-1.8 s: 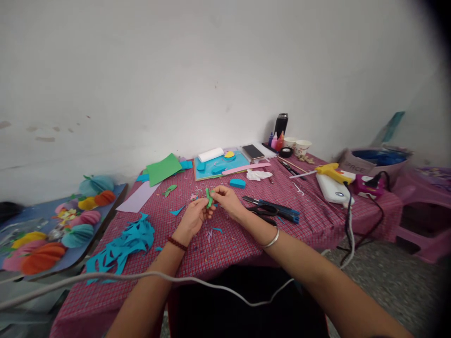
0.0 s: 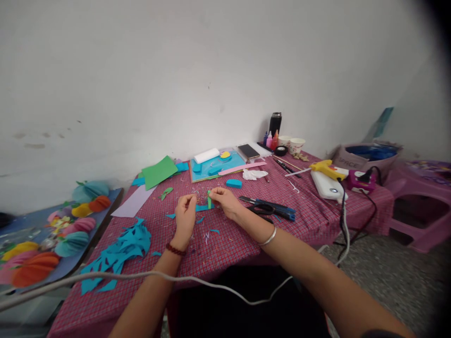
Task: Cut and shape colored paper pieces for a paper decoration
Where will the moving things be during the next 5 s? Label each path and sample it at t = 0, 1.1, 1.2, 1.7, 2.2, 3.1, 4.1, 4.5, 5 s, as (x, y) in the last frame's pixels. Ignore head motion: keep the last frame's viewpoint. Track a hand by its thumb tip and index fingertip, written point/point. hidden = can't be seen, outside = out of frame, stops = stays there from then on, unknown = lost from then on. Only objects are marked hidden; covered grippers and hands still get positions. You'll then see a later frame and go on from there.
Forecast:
small green paper leaf piece: (209, 201) (207, 196) (208, 197) (207, 204) (206, 208) (210, 211) (206, 205) stops
left hand: (197, 199)/(199, 198) (211, 204)/(210, 213) (211, 206)/(209, 215) (200, 200)/(202, 202) (201, 201)/(207, 198) (205, 202)/(206, 208) (205, 201)/(206, 202) (203, 200)/(205, 203) (202, 200)/(204, 203)
right hand: (208, 195)/(213, 198) (210, 195)/(212, 197) (210, 195)/(212, 197) (205, 199)/(210, 200) (204, 202)/(209, 204) stops

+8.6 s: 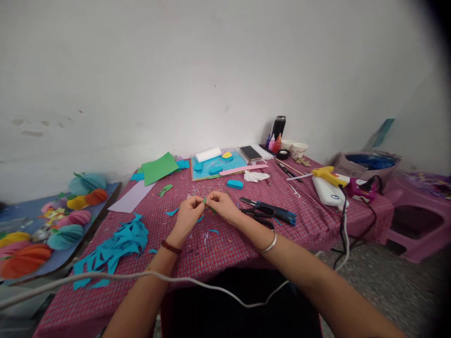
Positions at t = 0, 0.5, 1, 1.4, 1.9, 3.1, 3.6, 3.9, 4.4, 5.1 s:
left hand: (206, 204)/(206, 206) (205, 205)/(208, 206) (203, 201)/(203, 208) (193, 196)/(194, 203) (202, 201)/(202, 207) (195, 197)/(195, 205) (200, 202)/(201, 207) (194, 197)/(196, 204) (197, 196)/(197, 202) (205, 208)/(204, 209)
right hand: (206, 202)/(208, 204) (208, 202)/(210, 204) (206, 204)/(208, 206) (201, 204)/(202, 209) (201, 203)/(205, 212) (203, 199)/(203, 207) (202, 204)/(205, 211) (204, 204)/(205, 210) (205, 205)/(205, 212) (208, 210)/(213, 215)

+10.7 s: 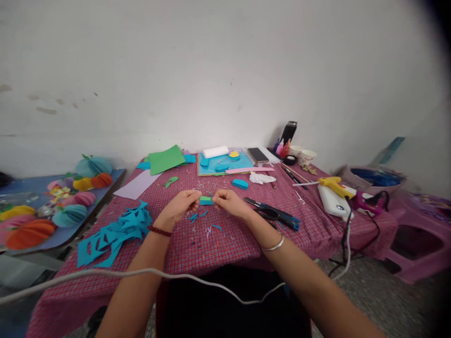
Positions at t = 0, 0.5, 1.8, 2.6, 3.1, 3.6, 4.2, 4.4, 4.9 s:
left hand: (202, 192)/(197, 204) (203, 195)/(197, 194) (205, 194)/(203, 198) (204, 192)/(200, 196) stops
right hand: (213, 199)/(217, 205) (214, 197)/(218, 203) (214, 197)/(213, 194) (211, 204)/(213, 204) (215, 193)/(215, 198) (213, 194)/(214, 197) (213, 194)/(216, 198) (214, 196)/(215, 197) (213, 195)/(213, 196)

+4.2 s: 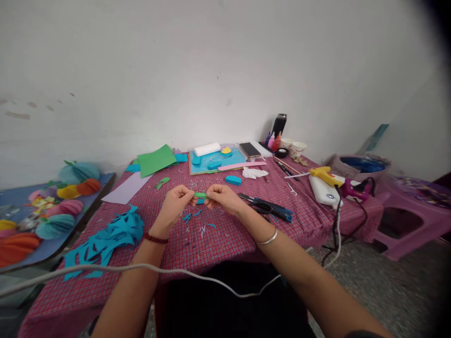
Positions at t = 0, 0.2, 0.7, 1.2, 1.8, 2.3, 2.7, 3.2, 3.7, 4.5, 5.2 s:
left hand: (196, 191)/(192, 196) (196, 192)/(192, 197) (196, 192)/(191, 194) (193, 189)/(194, 188) (199, 196)/(200, 203) (201, 198)/(200, 207) (202, 198)/(203, 208) (204, 200)/(198, 212) (203, 199)/(194, 210) stops

